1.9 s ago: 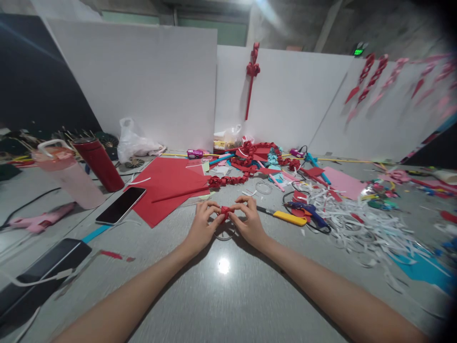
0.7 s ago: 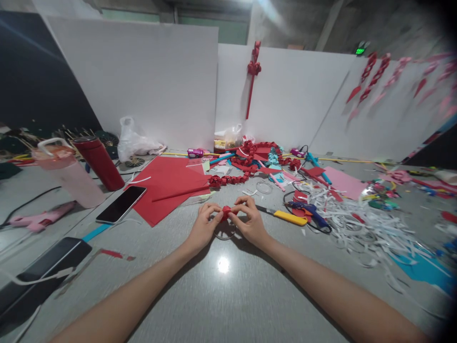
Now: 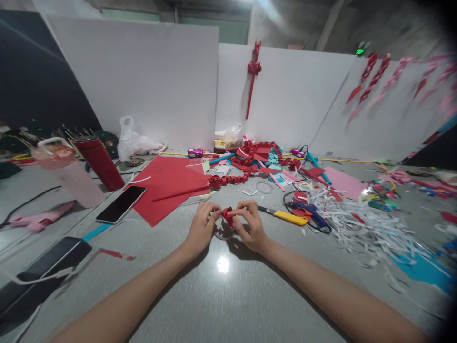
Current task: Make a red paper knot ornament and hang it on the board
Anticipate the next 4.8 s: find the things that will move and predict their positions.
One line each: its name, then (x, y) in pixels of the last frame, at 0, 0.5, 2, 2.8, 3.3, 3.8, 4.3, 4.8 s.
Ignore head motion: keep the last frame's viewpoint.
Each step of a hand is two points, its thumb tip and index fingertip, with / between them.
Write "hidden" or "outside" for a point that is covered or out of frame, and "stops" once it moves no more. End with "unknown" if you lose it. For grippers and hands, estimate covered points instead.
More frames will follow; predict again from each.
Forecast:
small red folded paper knot: (228, 215) (224, 229) (223, 216) stops
left hand: (220, 210)/(221, 216) (224, 213)/(224, 218) (227, 213)/(224, 213) (229, 214)/(224, 213) (228, 215)/(224, 212) (230, 214)/(224, 213) (228, 214)/(223, 214) (226, 216)/(222, 213)

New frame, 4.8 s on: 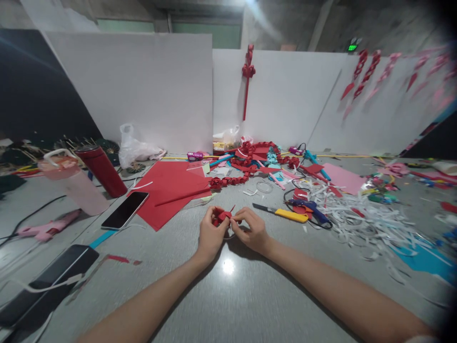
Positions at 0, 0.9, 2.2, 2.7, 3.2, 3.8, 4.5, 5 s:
left hand: (228, 217)/(224, 214) (228, 214)/(227, 212) (225, 212)/(225, 213) (221, 209)/(222, 215) (219, 209)/(221, 215) (219, 208)/(220, 214) (217, 206)/(222, 202) (222, 210)/(225, 202)
right hand: (234, 222)/(233, 223) (232, 222)/(226, 216) (234, 215)/(232, 218) (233, 218)/(229, 216) (232, 220)/(226, 218) (229, 223)/(223, 220) (234, 215)/(231, 214) (235, 212)/(233, 212)

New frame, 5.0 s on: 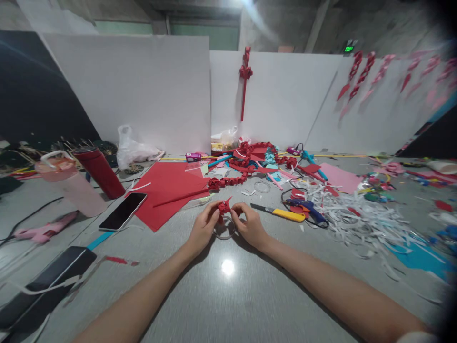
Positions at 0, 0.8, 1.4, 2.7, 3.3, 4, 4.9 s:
left hand: (219, 210)/(223, 203) (227, 219)/(223, 211) (227, 219)/(226, 211) (222, 213)/(224, 209) (220, 209)/(218, 206) stops
right hand: (233, 212)/(231, 213) (233, 216)/(226, 209) (232, 216)/(227, 209) (232, 216)/(224, 207) (231, 217)/(227, 204) (226, 219)/(225, 205) (227, 218)/(225, 207)

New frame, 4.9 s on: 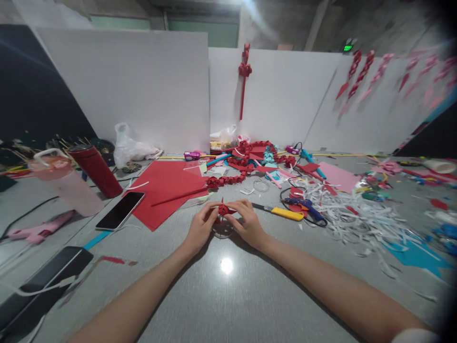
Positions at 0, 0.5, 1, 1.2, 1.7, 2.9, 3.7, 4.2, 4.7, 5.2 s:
left hand: (220, 209)/(223, 206) (224, 214)/(224, 206) (223, 213)/(218, 203) (224, 214)/(221, 210) (225, 216)/(223, 213) (225, 213)/(218, 210) (222, 210)/(218, 201) (221, 209)/(215, 200) (219, 208)/(219, 203) (219, 207)/(218, 207)
right hand: (226, 217)/(224, 206) (229, 217)/(223, 204) (229, 216)/(224, 208) (228, 215)/(226, 209) (228, 217)/(229, 216) (231, 213)/(228, 214) (230, 212)/(229, 213) (228, 217)/(228, 211) (228, 215)/(225, 208) (227, 215)/(223, 209)

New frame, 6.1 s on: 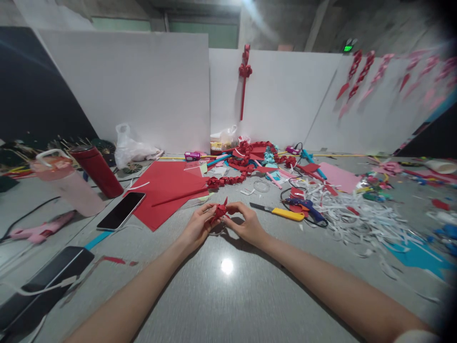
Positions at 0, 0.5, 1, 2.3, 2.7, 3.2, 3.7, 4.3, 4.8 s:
small red folded paper knot: (221, 211) (220, 211) (220, 212) (218, 215) (219, 216) (217, 214) (220, 216) (224, 235) (224, 231)
left hand: (217, 207)/(217, 206) (219, 208)/(217, 207) (216, 206)/(217, 206) (209, 201)/(215, 204) (222, 211)/(217, 208) (221, 216)/(222, 212) (226, 220)/(225, 216) (230, 230)/(226, 228) (226, 223)/(225, 226)
right hand: (224, 220)/(225, 209) (227, 216)/(225, 210) (227, 214)/(225, 210) (230, 215)/(228, 215) (230, 217)/(228, 219) (228, 219)/(225, 208) (228, 222)/(226, 217) (226, 223)/(226, 228) (226, 219)/(226, 224)

